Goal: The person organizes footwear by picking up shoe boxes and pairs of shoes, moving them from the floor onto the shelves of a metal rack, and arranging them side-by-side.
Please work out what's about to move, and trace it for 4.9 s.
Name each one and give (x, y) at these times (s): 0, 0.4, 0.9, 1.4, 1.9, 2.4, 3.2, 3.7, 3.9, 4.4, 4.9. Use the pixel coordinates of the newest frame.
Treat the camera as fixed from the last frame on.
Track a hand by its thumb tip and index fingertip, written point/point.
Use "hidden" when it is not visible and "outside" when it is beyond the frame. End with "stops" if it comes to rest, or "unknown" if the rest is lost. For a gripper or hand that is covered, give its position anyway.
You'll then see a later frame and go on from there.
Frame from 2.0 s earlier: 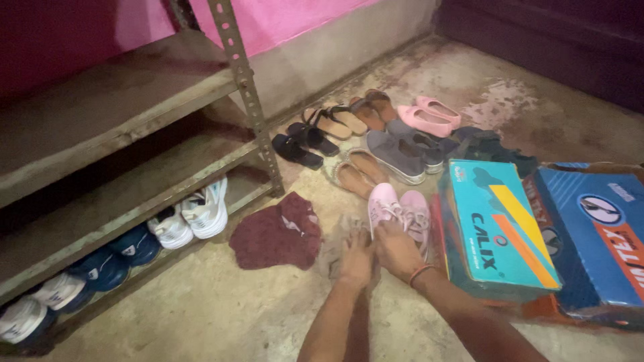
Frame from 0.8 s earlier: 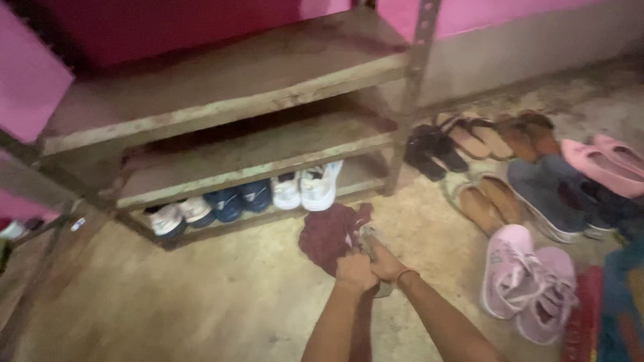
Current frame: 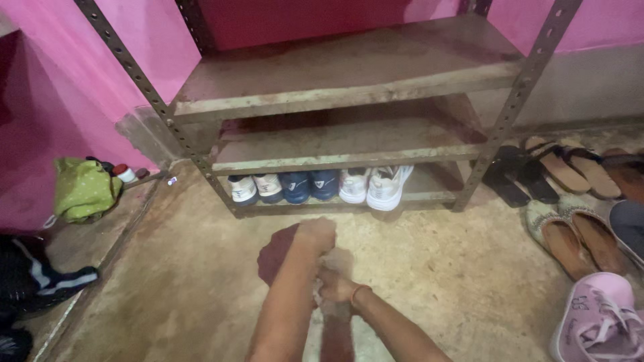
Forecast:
grey rag: (332, 280) (338, 293) stops
white and grey sneaker: (353, 185) (353, 185) (350, 184) (351, 180) (355, 191) (366, 197) (410, 223) (469, 249) (491, 257) (491, 266) (494, 269)
white and grey sneaker: (386, 187) (386, 187) (385, 187) (386, 186) (392, 190) (405, 200) (457, 235) (522, 272) (547, 283) (544, 291) (545, 296)
left hand: (328, 242)/(328, 240) (338, 206)/(342, 201) (350, 224)/(362, 185) (356, 206)/(363, 173) (363, 200)/(362, 197) (373, 235)/(373, 234) (407, 271)/(410, 266) (447, 300)/(457, 292) (469, 307)/(481, 301) (475, 318)/(484, 310) (479, 318)/(483, 309)
right hand: (318, 274)/(311, 267) (380, 231)/(375, 220) (368, 205)/(377, 177) (376, 205)/(380, 180) (384, 211)/(387, 205) (396, 233)/(402, 227) (433, 286)/(440, 282) (485, 323)/(491, 315) (505, 325)/(513, 320) (505, 334)/(516, 329) (502, 334)/(513, 312)

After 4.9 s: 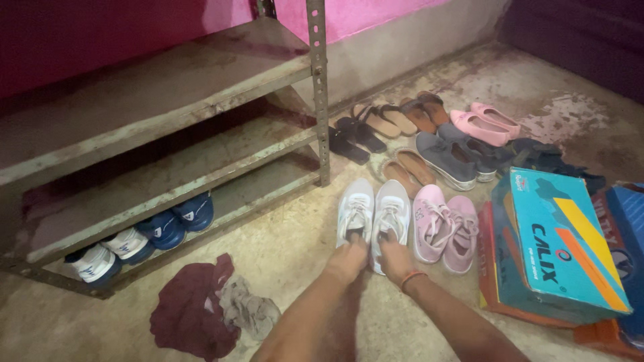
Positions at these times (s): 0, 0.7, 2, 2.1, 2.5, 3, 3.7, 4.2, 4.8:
left hand: (361, 257)/(361, 248) (269, 221)/(273, 210) (192, 262)/(193, 239) (188, 257)/(186, 233) (188, 235)/(190, 219) (182, 244)/(189, 223) (180, 254)/(182, 227) (184, 254)/(190, 229) (181, 249)/(180, 227)
right hand: (379, 259)/(380, 239) (299, 197)/(299, 189) (210, 216)/(196, 208) (204, 213)/(194, 206) (204, 213)/(199, 208) (210, 219)/(196, 206) (202, 227)/(175, 205) (208, 232)/(183, 213) (210, 232)/(189, 211)

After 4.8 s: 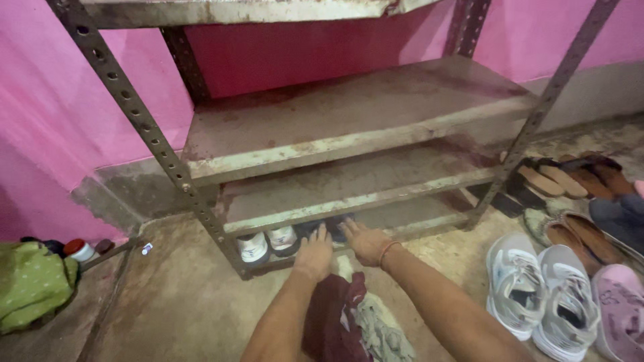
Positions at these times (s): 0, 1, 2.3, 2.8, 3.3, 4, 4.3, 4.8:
navy blue sneaker: (309, 231) (302, 228) (331, 238) (346, 240) (410, 238) (444, 249) (470, 263) (592, 315)
navy blue sneaker: (338, 229) (332, 230) (363, 233) (384, 240) (452, 247) (492, 261) (524, 280) outside
left hand: (326, 259)/(327, 237) (315, 237)/(316, 233) (330, 274)/(338, 257) (356, 271)/(361, 258) (424, 287)/(428, 267) (441, 302)/(456, 287) (465, 324)/(482, 306) outside
right hand: (361, 250)/(344, 223) (345, 233)/(340, 224) (356, 274)/(364, 264) (385, 275)/(387, 267) (449, 290)/(457, 286) (483, 320)/(488, 302) (513, 340)/(518, 321) outside

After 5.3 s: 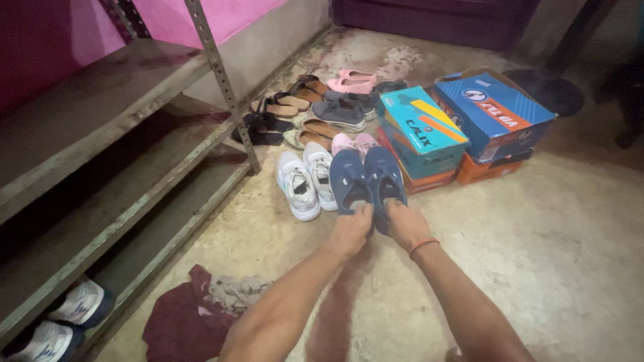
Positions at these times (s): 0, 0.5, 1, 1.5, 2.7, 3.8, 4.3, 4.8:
navy blue sneaker: (349, 181) (366, 209) (368, 217) (412, 221) (466, 205) (470, 211) stops
navy blue sneaker: (384, 181) (401, 209) (403, 218) (448, 227) (505, 209) (514, 204) stops
stacked blue and orange shoe boxes: (490, 121) (490, 121) (490, 121) (490, 121) (490, 121) (483, 98) (483, 102) (509, 99)
left hand: (358, 228)/(366, 213) (372, 257)/(382, 239) (373, 266)/(385, 249) (430, 275)/(427, 257) (472, 247)/(478, 232) (484, 178)/(459, 142) (480, 168)/(460, 145) (496, 170)/(485, 158)
right hand: (392, 219)/(391, 208) (410, 252)/(407, 236) (404, 267)/(409, 249) (442, 272)/(446, 264) (487, 246)/(493, 235) (494, 154)/(517, 130) (503, 154)/(516, 138) (526, 151)/(542, 137)

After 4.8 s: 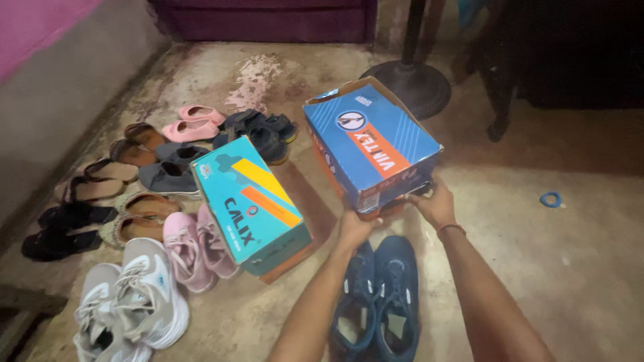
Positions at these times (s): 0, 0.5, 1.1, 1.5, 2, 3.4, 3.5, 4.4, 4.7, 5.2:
pink lace-up sneaker: (187, 251) (187, 251) (187, 251) (187, 251) (187, 251) (187, 251) (187, 251) (188, 245) (215, 230) (246, 214)
pink lace-up sneaker: (217, 243) (217, 243) (217, 243) (217, 243) (217, 243) (217, 243) (217, 243) (227, 228) (245, 216) (276, 199)
stacked blue and orange shoe boxes: (371, 144) (390, 144) stops
stacked teal and red shoe boxes: (251, 208) (251, 208) (251, 208) (270, 201) (280, 193) (325, 170) stops
left hand: (381, 223)/(370, 206) (392, 219)/(381, 195) (292, 265)/(274, 262) (279, 267)/(250, 253) (296, 249)/(270, 230) (281, 272)/(275, 246) (269, 278)/(252, 254) (230, 266)/(201, 246) (255, 258)/(243, 243) (278, 250)/(266, 225)
right hand: (407, 197)/(420, 174) (421, 196)/(434, 178) (331, 220)/(334, 198) (310, 249)/(310, 216) (319, 243)/(323, 222) (294, 251)/(294, 238) (277, 268)/(271, 252) (244, 263)/(244, 246) (263, 239)/(274, 236) (287, 231)/(289, 207)

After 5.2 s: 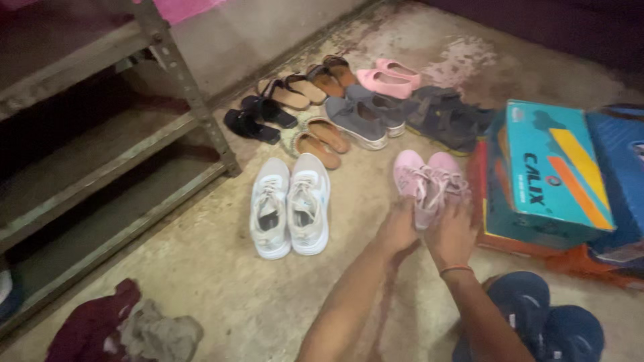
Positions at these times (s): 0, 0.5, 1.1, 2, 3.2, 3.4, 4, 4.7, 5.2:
white and grey sneaker: (271, 208) (263, 202) (323, 202) (334, 200) (334, 200) (334, 200) hidden hidden hidden
white and grey sneaker: (308, 204) (301, 197) (361, 204) (378, 199) hidden hidden hidden hidden hidden
pink lace-up sneaker: (413, 181) (408, 194) (408, 194) (408, 194) hidden hidden hidden hidden hidden
pink lace-up sneaker: (448, 181) (442, 196) (442, 196) (442, 196) hidden hidden hidden hidden hidden
white sneaker with navy sole: outside outside outside outside outside outside outside (8, 309) outside
left hand: (417, 233)/(416, 201) (286, 239)/(260, 222) (333, 253)/(326, 236) (301, 234)/(296, 197) outside outside outside outside outside
right hand: (436, 219)/(452, 196) (289, 242)/(298, 222) (348, 252)/(361, 234) (334, 216)/(340, 197) (46, 312)/(49, 283) (19, 337)/(15, 309) (7, 331)/outside (3, 313)/(14, 307) (2, 338)/(15, 309)

